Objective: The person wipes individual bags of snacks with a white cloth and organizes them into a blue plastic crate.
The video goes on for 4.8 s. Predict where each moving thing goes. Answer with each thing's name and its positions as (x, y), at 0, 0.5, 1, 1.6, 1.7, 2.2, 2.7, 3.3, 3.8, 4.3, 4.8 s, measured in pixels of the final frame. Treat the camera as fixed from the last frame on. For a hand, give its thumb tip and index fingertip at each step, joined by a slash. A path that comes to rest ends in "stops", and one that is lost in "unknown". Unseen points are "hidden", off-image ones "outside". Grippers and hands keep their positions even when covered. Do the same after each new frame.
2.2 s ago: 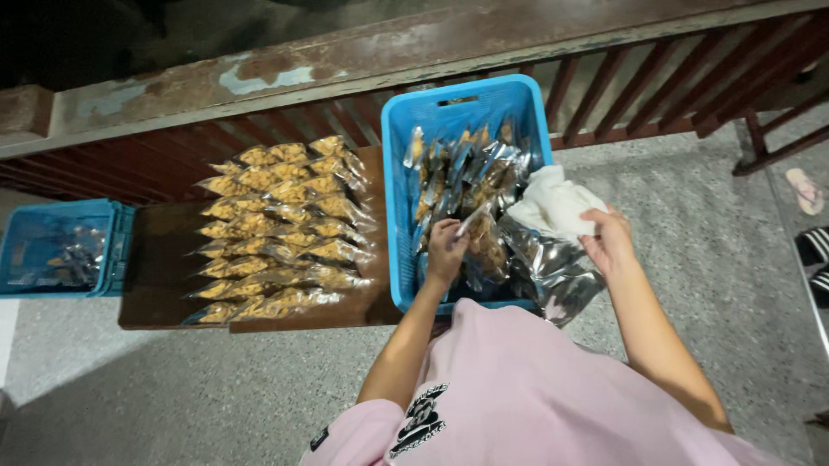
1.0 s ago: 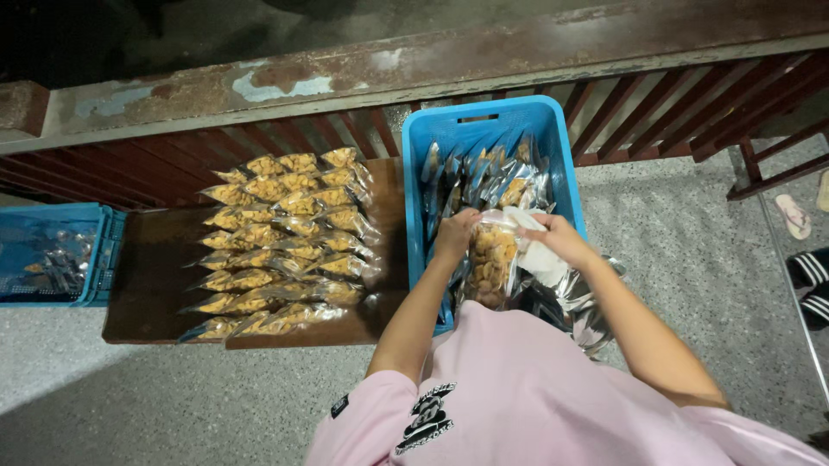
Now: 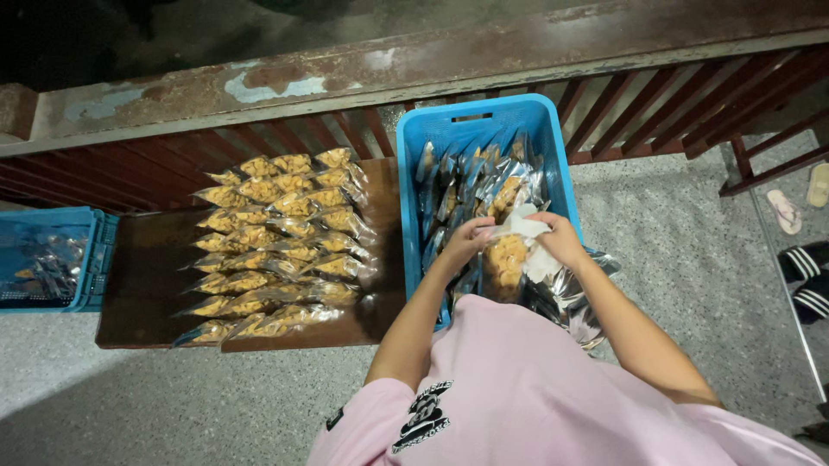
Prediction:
white cloth: (535, 241) (531, 219) (539, 231) (545, 192) (546, 187) (550, 211) (540, 208) (529, 198) (552, 188) (554, 199) (549, 230)
clear and silver bag of snacks: (505, 263) (489, 239) (487, 247) (498, 256) (498, 257) (504, 255) (505, 252) (504, 253) (503, 250) (501, 244) (502, 258)
left hand: (489, 234)/(493, 220) (473, 185)/(470, 186) (486, 186)/(484, 177) (509, 198)/(499, 190) (505, 192)/(498, 186) (503, 182)/(507, 189) (502, 186)/(510, 187) (501, 179)/(506, 181) (498, 173)/(502, 175) (492, 169)/(492, 175) (527, 186)/(528, 177)
right hand: (533, 232)/(526, 222) (531, 204)/(526, 187) (530, 201)/(531, 195) (552, 177)/(545, 176) (523, 198)/(521, 194) (526, 192)/(520, 181) (531, 197)/(514, 182) (529, 200)/(511, 181) (564, 201)/(555, 189) (558, 198)/(548, 183) (536, 192)/(521, 170)

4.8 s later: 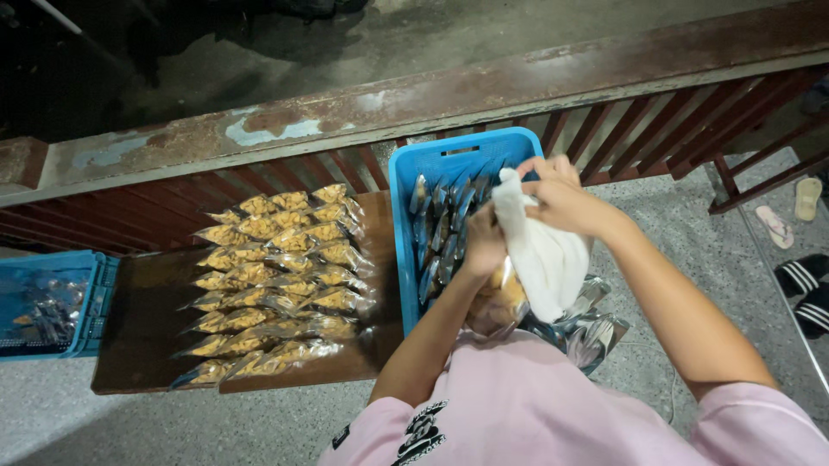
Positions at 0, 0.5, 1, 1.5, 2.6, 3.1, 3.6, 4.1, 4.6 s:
white cloth: (541, 252) (536, 245) (539, 225) (524, 243) (540, 214) (529, 207) (512, 220) (513, 253) (535, 275)
clear and silver bag of snacks: (497, 282) (494, 267) (490, 249) (487, 209) (516, 217) (506, 202) (492, 184) (474, 176) (531, 174)
left hand: (516, 212)/(518, 203) (486, 193)/(491, 193) (481, 166)/(484, 181) (435, 155)/(453, 153) (530, 232)/(514, 196) (511, 208)/(490, 170) (484, 178)/(479, 148) (453, 154)/(451, 144) (509, 175)/(481, 140)
right hand: (526, 217)/(510, 197) (541, 221)/(542, 212) (549, 197)/(546, 190) (516, 238)/(509, 214) (541, 157)/(550, 141) (505, 194)/(513, 144) (507, 194)/(531, 150) (508, 241)/(535, 203) (537, 250)/(560, 196)

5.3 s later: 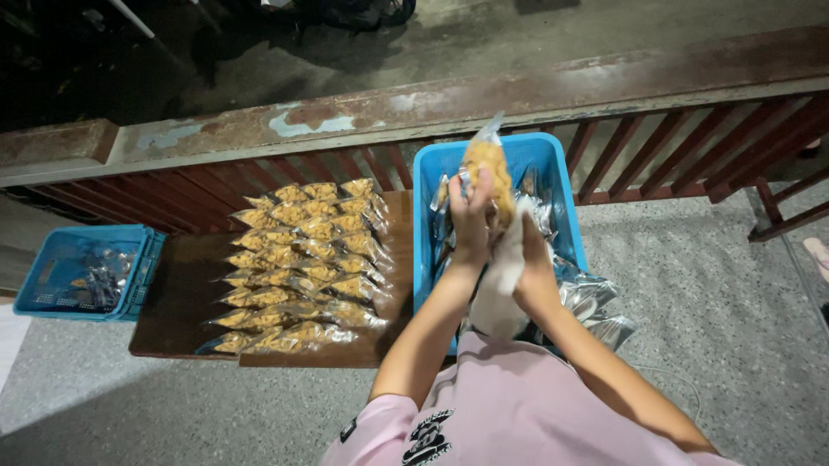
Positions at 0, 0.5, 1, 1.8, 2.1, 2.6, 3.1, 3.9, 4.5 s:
white cloth: (503, 274) (505, 288) (505, 288) (505, 288) (505, 288) (508, 287) (515, 309) (497, 311) (492, 316)
clear and silver bag of snacks: (488, 184) (462, 230) (376, 276) (360, 312) (360, 318) (349, 337) stops
left hand: (486, 174)/(482, 174) (435, 225)/(451, 214) (360, 273)/(355, 266) (352, 314)/(347, 308) (352, 328)/(349, 316) (376, 337)/(368, 330) (501, 270)/(500, 261) (567, 310)/(556, 295) (586, 320)/(565, 284)
right hand: (503, 265)/(527, 216) (510, 264)/(500, 230) (402, 282)/(403, 264) (375, 316)/(382, 310) (386, 324)/(386, 310) (491, 302)/(491, 283) (515, 326)/(509, 316) (506, 330)/(498, 308) (509, 328)/(506, 317)

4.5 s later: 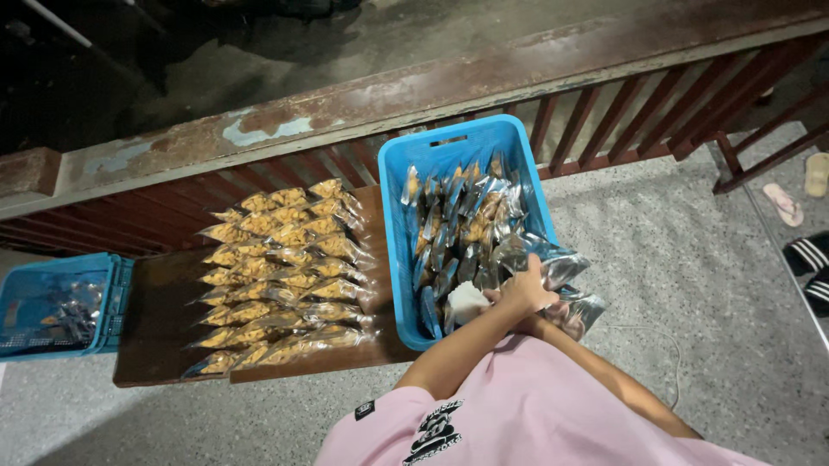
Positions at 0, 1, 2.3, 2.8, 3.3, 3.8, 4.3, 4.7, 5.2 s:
white cloth: (468, 302) (550, 266) (612, 222) (603, 193) (543, 221) (534, 213) (570, 203) (539, 207) (547, 230)
clear and silver bag of snacks: (540, 261) (484, 271) (496, 264) (497, 262) (503, 267) (508, 272) (510, 264) (506, 271) (504, 276)
left hand: (556, 298)/(535, 265) (458, 198)/(459, 196) (484, 195)/(487, 196) (493, 203)/(489, 196) (504, 192)/(520, 199) (503, 192)/(520, 193) (520, 189)/(511, 204) (522, 205)/(523, 195) (506, 196)/(521, 205)
right hand: (485, 312)/(481, 301) (584, 230)/(562, 193) (660, 176)/(632, 166) (580, 185)/(573, 171) (534, 208)/(548, 194) (529, 208)/(532, 192) (578, 194)/(565, 195) (528, 234)/(531, 205) (535, 209)/(520, 198)

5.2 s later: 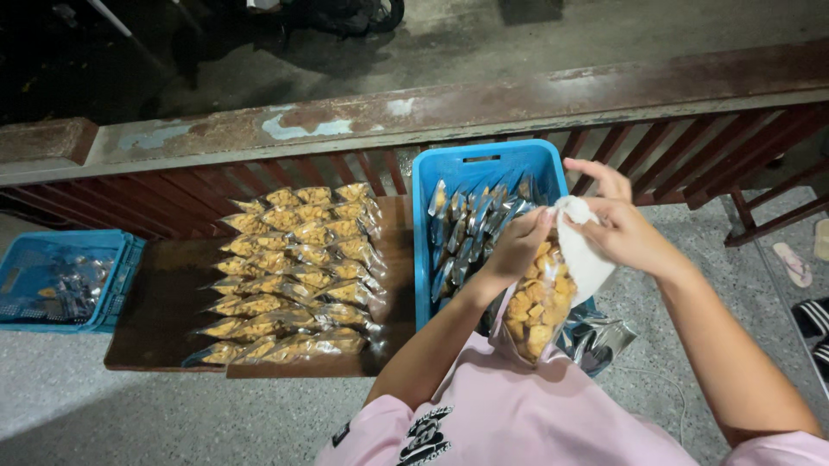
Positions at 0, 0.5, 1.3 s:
right hand: (576, 226)/(562, 214) (576, 244)/(589, 226) (581, 251)/(568, 222)

